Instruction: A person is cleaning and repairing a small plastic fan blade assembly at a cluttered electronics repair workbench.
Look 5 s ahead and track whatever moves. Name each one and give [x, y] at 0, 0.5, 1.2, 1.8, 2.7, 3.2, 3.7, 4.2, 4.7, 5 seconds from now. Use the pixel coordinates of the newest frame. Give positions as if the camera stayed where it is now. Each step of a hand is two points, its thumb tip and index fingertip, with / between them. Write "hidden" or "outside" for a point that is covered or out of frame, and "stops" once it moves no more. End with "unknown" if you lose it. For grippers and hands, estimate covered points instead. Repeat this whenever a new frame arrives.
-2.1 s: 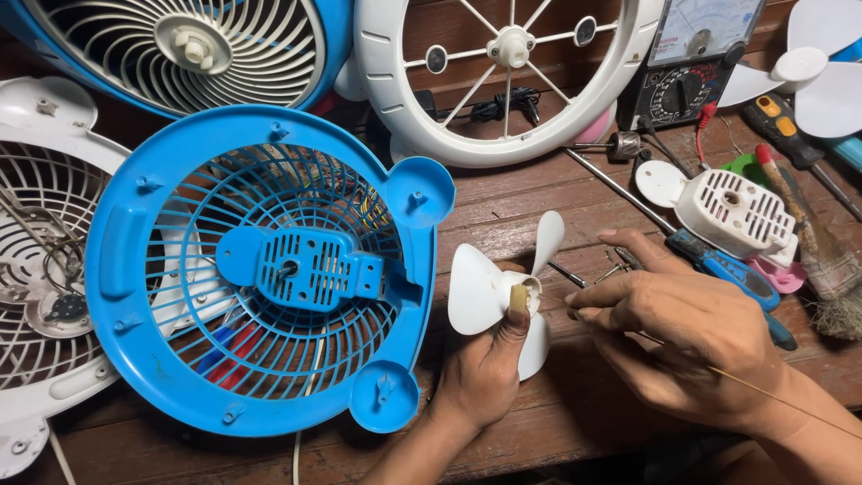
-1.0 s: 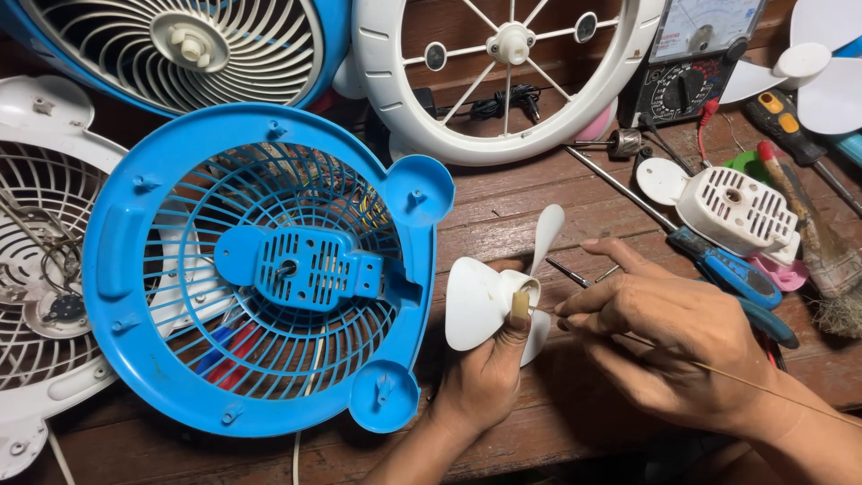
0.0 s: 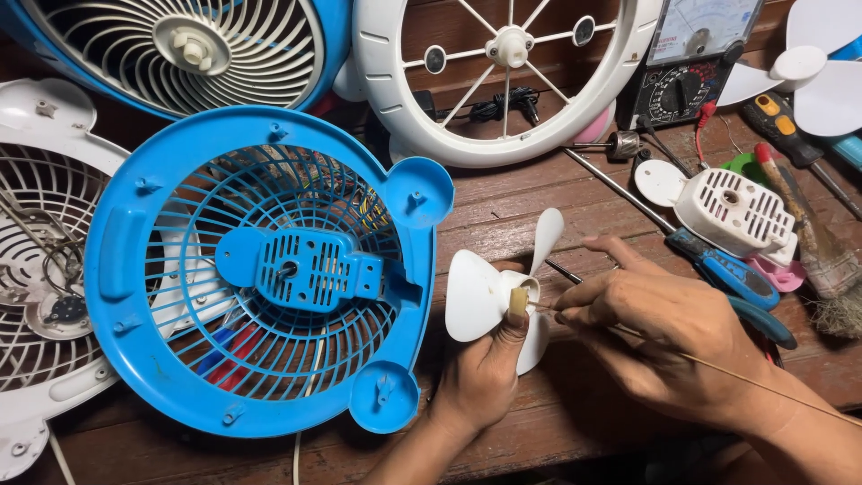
white three-blade fan propeller: [517, 291] [549, 275] [544, 280] [539, 290] [529, 289] stops
long thin wooden stick: [703, 362] [756, 301] [776, 297] [765, 297] [734, 342] [723, 345] [721, 329] [728, 319] [726, 334] [728, 339]
left hand: [520, 301]/[529, 272] [551, 347]/[567, 277] [549, 314]/[529, 279] [547, 323]/[524, 302] [539, 309]/[508, 269] [533, 311]/[506, 273] [530, 319]/[510, 273] [538, 324]/[512, 278] [536, 320]/[509, 274] [535, 313]/[507, 271]
right hand: [564, 333]/[583, 338] [584, 286]/[588, 275] [579, 295]/[588, 294] [584, 306]/[584, 299] [588, 309]/[610, 312] [581, 312]/[609, 319] [594, 304]/[610, 307] [593, 309]/[615, 309] [586, 313]/[602, 317] [581, 312]/[600, 310]

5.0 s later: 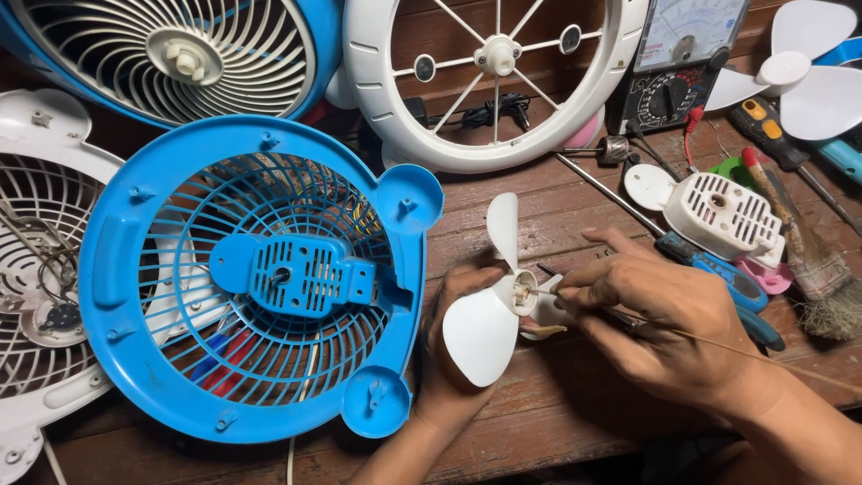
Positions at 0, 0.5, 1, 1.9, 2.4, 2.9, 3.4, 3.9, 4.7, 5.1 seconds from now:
long thin wooden stick: [710, 342] [706, 352] [708, 347] [705, 367] [706, 375] [710, 359] [705, 373] [697, 393] [703, 374] [699, 374]
right hand: [568, 316]/[586, 314] [566, 329]/[583, 332] [573, 325]/[594, 333] [564, 324]/[575, 328] [565, 317]/[575, 325] [563, 335]/[583, 335] [560, 322]/[577, 324] [559, 322]/[580, 325] [559, 314]/[590, 324] [558, 325]/[562, 326]

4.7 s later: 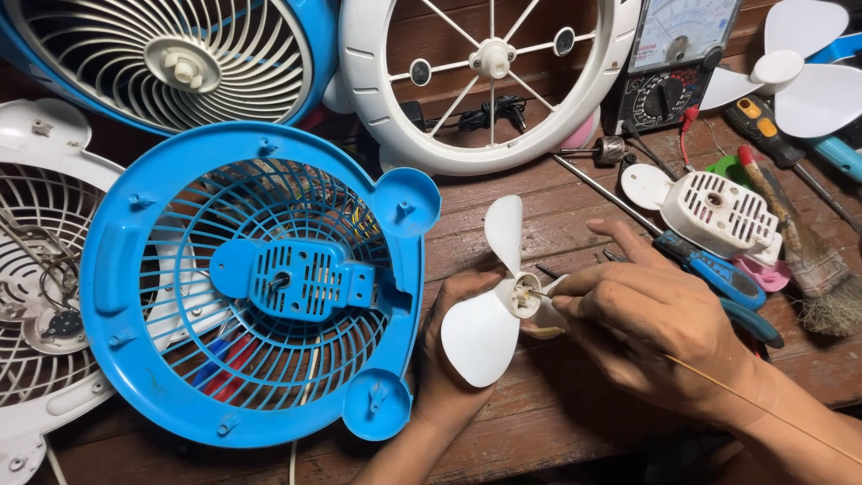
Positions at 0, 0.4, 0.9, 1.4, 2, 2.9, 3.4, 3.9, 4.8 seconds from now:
long thin wooden stick: [698, 372] [695, 372] [696, 378] [704, 362] [710, 358] [701, 360] [710, 293] [709, 321] [708, 330]
left hand: [522, 329]/[495, 280] [525, 326]/[496, 281] [529, 328]/[496, 279] [522, 325]/[495, 281] [489, 294]/[488, 260] [485, 290]/[495, 260] [525, 306]/[507, 262] [514, 302]/[507, 267] [515, 296]/[512, 265]
right hand: [555, 315]/[586, 324] [554, 325]/[559, 326] [559, 326]/[570, 331] [561, 316]/[579, 321] [560, 307]/[560, 311] [553, 315]/[567, 320] [567, 301]/[558, 289] [567, 307]/[564, 299] [561, 312]/[551, 307]

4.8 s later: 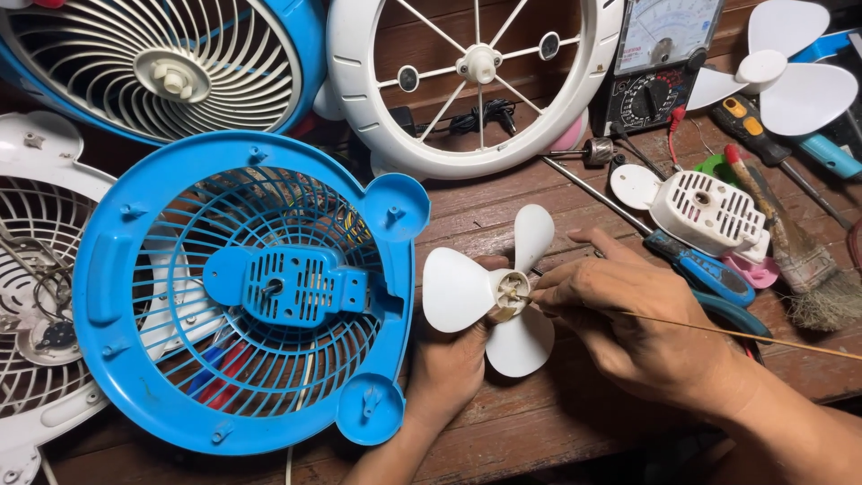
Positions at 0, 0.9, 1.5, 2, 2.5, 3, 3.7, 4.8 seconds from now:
white three-blade fan propeller: [506, 290] [505, 287] [505, 288] [504, 285] [536, 294] [532, 303] [525, 306] [504, 294]
long thin wooden stick: [695, 327] [697, 330] [697, 341] [738, 287] [843, 252] [787, 269] [782, 278] [727, 340]
left hand: [507, 297]/[503, 267] [500, 298]/[498, 264] [502, 301]/[503, 266] [496, 308]/[500, 263] [528, 354]/[555, 287] [515, 329]/[549, 292] [524, 330]/[543, 300] [484, 294]/[495, 272]
right hand: [552, 312]/[542, 308] [556, 301]/[553, 296] [562, 303]/[552, 298] [611, 278]/[611, 264] [689, 203]/[704, 205] [654, 235]/[665, 229] [647, 248]/[663, 239] [575, 314]/[579, 312]

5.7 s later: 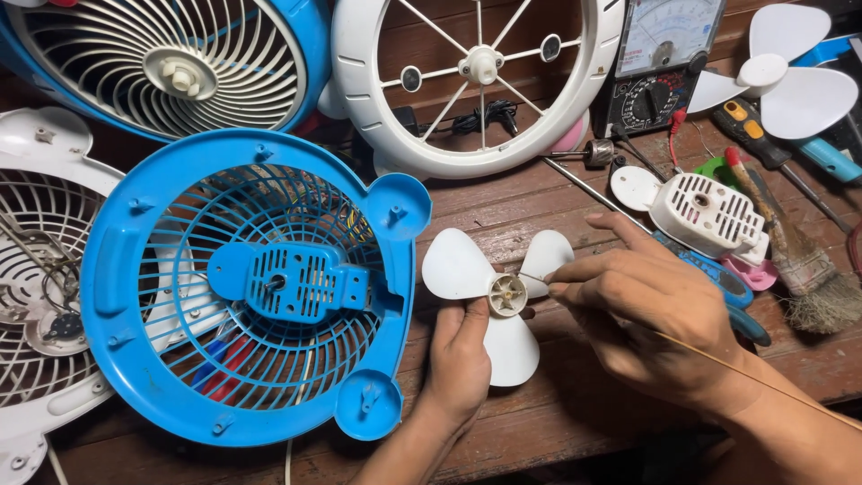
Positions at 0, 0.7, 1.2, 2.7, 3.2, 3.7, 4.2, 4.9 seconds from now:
long thin wooden stick: [694, 350] [699, 341] [698, 354] [683, 372] [700, 342] [695, 359] [686, 383] [719, 337]
left hand: [485, 291]/[502, 270] [486, 293]/[497, 269] [503, 304]/[508, 273] [492, 299]/[505, 272] [493, 299]/[505, 273] [489, 304]/[504, 278] [497, 310]/[490, 271] [497, 307]/[495, 271]
right hand: [558, 303]/[564, 303] [558, 296]/[560, 298] [549, 306]/[550, 308] [554, 309]/[556, 320] [549, 326]/[562, 322] [545, 314]/[567, 322] [549, 323]/[580, 333] [565, 312]/[586, 317]

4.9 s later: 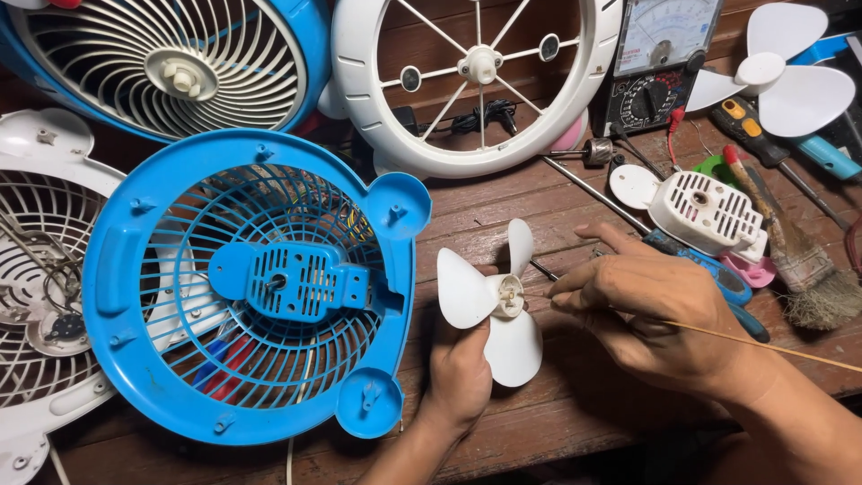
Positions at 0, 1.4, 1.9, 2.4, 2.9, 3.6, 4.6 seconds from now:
white three-blade fan propeller: [505, 295] [497, 289] [538, 318] [655, 466] [510, 375] [533, 342] [497, 295]
long thin wooden stick: [714, 333] hidden [556, 282] stops
worn paintbrush with red-tipped handle: [788, 242] [788, 242] [788, 242] [788, 242] [788, 242] [788, 242] [802, 230]
left hand: [496, 306]/[494, 271] [482, 301]/[491, 257] [547, 338]/[535, 282] outside/[649, 444] [488, 411]/[511, 325] [523, 352]/[531, 305] [485, 304]/[498, 285]
right hand: [563, 310]/[583, 316] [630, 304]/[605, 237] [654, 282]/[651, 250] [548, 334]/[531, 302] [502, 406]/[491, 391] [572, 312]/[547, 273] [781, 264]/[830, 211]

